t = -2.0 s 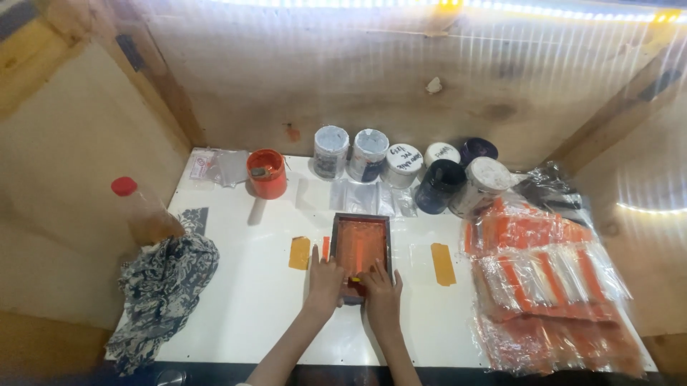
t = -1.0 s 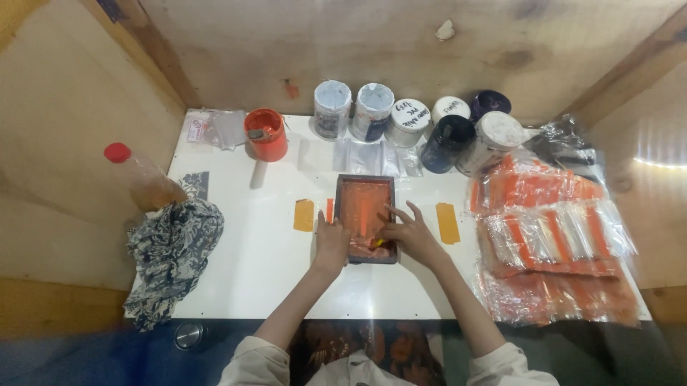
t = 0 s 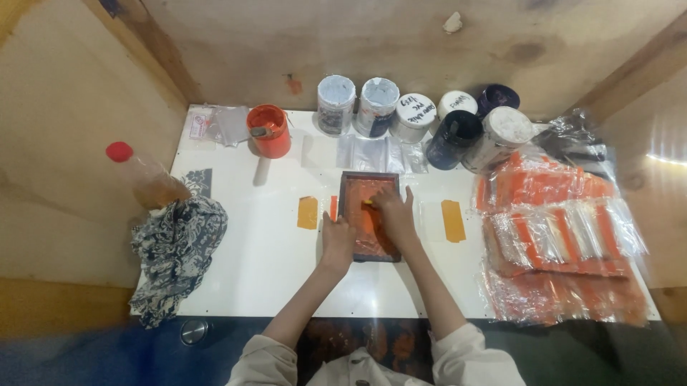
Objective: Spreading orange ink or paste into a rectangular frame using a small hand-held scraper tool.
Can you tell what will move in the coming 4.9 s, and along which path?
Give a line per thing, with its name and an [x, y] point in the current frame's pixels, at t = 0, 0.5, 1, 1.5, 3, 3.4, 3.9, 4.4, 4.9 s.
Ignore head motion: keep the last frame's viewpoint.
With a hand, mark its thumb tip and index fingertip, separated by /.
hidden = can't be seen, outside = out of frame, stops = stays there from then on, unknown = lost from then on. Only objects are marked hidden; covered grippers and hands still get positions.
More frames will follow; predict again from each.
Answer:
small yellow scraper: [367, 203] [373, 193] [369, 241] [365, 217] [366, 236] [370, 196] [369, 214] [366, 240] [371, 211]
left hand: [339, 255]/[343, 239] [334, 251]/[344, 243] [340, 245]/[345, 241] [346, 259]/[347, 237] [360, 247]/[346, 238] [343, 239]/[346, 241] [337, 238]/[344, 242] [339, 235]/[346, 241] [363, 269]/[350, 236]
right hand: [376, 206]/[370, 201] [383, 193]/[378, 191] [376, 243]/[372, 237] [375, 225]/[367, 218] [370, 241]/[367, 233] [378, 206]/[373, 199] [382, 216]/[375, 211] [374, 248]/[367, 238] [373, 209]/[370, 205]

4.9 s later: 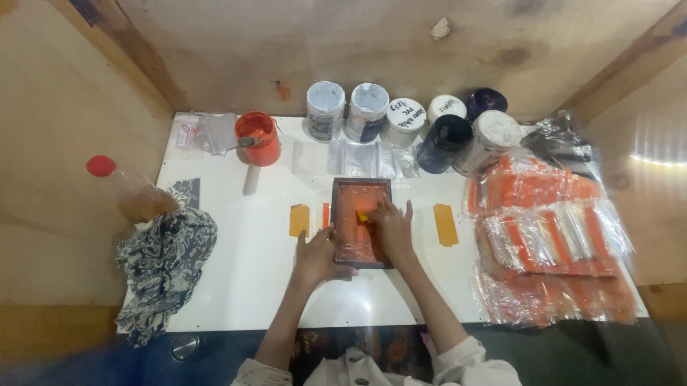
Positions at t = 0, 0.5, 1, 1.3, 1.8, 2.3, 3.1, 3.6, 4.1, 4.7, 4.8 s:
small yellow scraper: [364, 217] [366, 211] [355, 242] [360, 234] [367, 223] [361, 207] [366, 190] [352, 220] [359, 214] [359, 228] [359, 206]
left hand: [358, 277]/[344, 244] [355, 265]/[343, 231] [359, 261]/[341, 235] [352, 265]/[339, 240] [359, 265]/[342, 239] [363, 267]/[343, 242] [361, 267]/[340, 239] [359, 263]/[341, 237] [360, 263]/[343, 236] [336, 253]/[340, 231] [337, 256]/[340, 232]
right hand: [366, 214]/[363, 211] [373, 213]/[371, 209] [362, 256]/[357, 241] [369, 239]/[362, 231] [376, 230]/[368, 222] [371, 208]/[364, 206] [368, 193]/[369, 195] [361, 228]/[353, 218] [366, 214]/[365, 212] [364, 227]/[362, 225] [363, 205]/[360, 202]

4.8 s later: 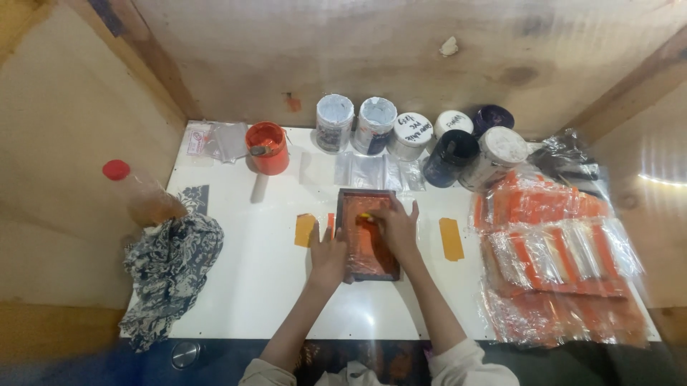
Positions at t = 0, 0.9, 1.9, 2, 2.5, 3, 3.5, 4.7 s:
small yellow scraper: [366, 217] [364, 246] [367, 211] [366, 212] [367, 241] [368, 222] [368, 261] [367, 218]
left hand: [343, 266]/[347, 242] [344, 279]/[339, 241] [343, 275]/[340, 259] [343, 276]/[340, 261] [335, 271]/[341, 262] [342, 281]/[340, 265] [341, 271]/[342, 264] [340, 271]/[343, 264]
right hand: [369, 216]/[367, 213] [368, 254]/[366, 245] [374, 213]/[370, 210] [372, 212]/[369, 209] [376, 239]/[369, 237] [372, 222]/[370, 221] [370, 265]/[371, 258] [365, 222]/[369, 220]

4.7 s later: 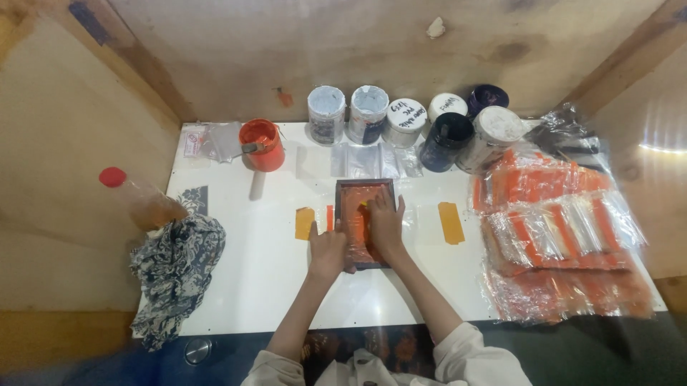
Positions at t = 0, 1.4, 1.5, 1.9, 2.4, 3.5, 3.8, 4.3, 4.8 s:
small yellow scraper: [364, 206] [365, 242] [366, 244] [358, 206] [368, 213] [366, 236] [372, 191] [359, 215] [366, 242]
left hand: [338, 259]/[341, 251] [342, 261]/[342, 250] [340, 263]/[343, 254] [345, 267]/[341, 252] [350, 274]/[340, 242] [349, 276]/[342, 242] [349, 274]/[342, 244] [350, 273]/[344, 232] [349, 275]/[345, 231]
right hand: [362, 209]/[366, 207] [369, 250]/[369, 243] [374, 242]/[369, 240] [371, 204]/[357, 201] [383, 214]/[371, 211] [372, 241]/[373, 235] [376, 192]/[376, 192] [368, 220]/[361, 212] [369, 243]/[365, 239]

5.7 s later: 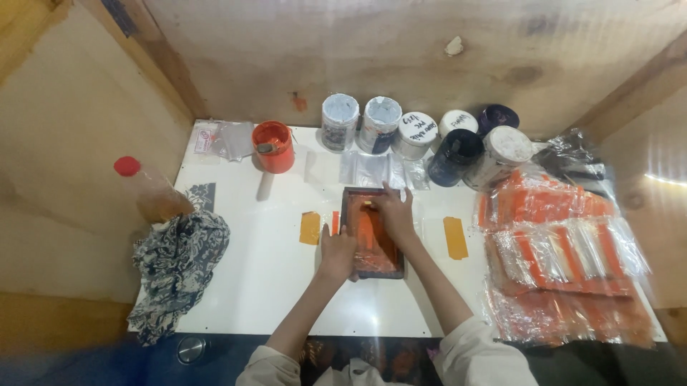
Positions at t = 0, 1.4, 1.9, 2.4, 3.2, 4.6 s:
dark wooden screen-printing frame with orange ink: [372, 232] [367, 228] [368, 228] [367, 227] [370, 223] [405, 233]
small yellow scraper: [368, 203] [364, 266] [366, 260] [366, 259] [374, 264] [402, 270]
left hand: [351, 276]/[349, 245] [320, 239]/[321, 235] [296, 245]/[314, 224] [305, 244]/[315, 226] [307, 243]/[315, 226] [297, 247]/[315, 227]
right hand: [371, 203]/[369, 201] [354, 278]/[360, 255] [344, 264]/[352, 257] [344, 268]/[351, 260] [354, 272]/[359, 258] [386, 275]/[392, 265]

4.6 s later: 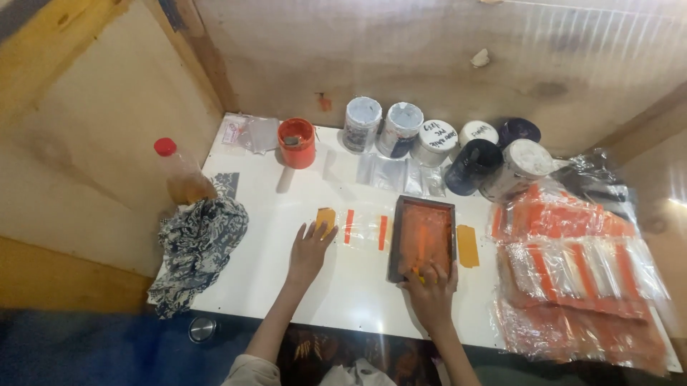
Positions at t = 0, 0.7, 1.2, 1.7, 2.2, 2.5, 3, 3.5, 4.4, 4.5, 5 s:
small yellow scraper: [418, 277] [414, 271] [414, 271] [414, 272] [416, 274] [415, 274] [421, 227] [418, 260] [419, 256] [426, 230] [418, 241]
left hand: [315, 245]/[335, 227] [314, 248]/[334, 229] [318, 249]/[336, 233] [318, 249]/[336, 232] [330, 236]/[343, 207] [396, 275]/[401, 226] [397, 279]/[401, 226] [398, 281]/[400, 230] [392, 263]/[399, 239] [394, 266]/[400, 240] [401, 266]/[402, 236]
right hand: [401, 280]/[408, 271] [399, 274]/[401, 265] [397, 276]/[400, 270] [397, 276]/[400, 272] [404, 290]/[417, 265] [421, 282]/[418, 273] [429, 228]/[427, 224] [427, 266]/[423, 259] [434, 265]/[427, 255] [440, 236]/[434, 228] [423, 244]/[421, 238]

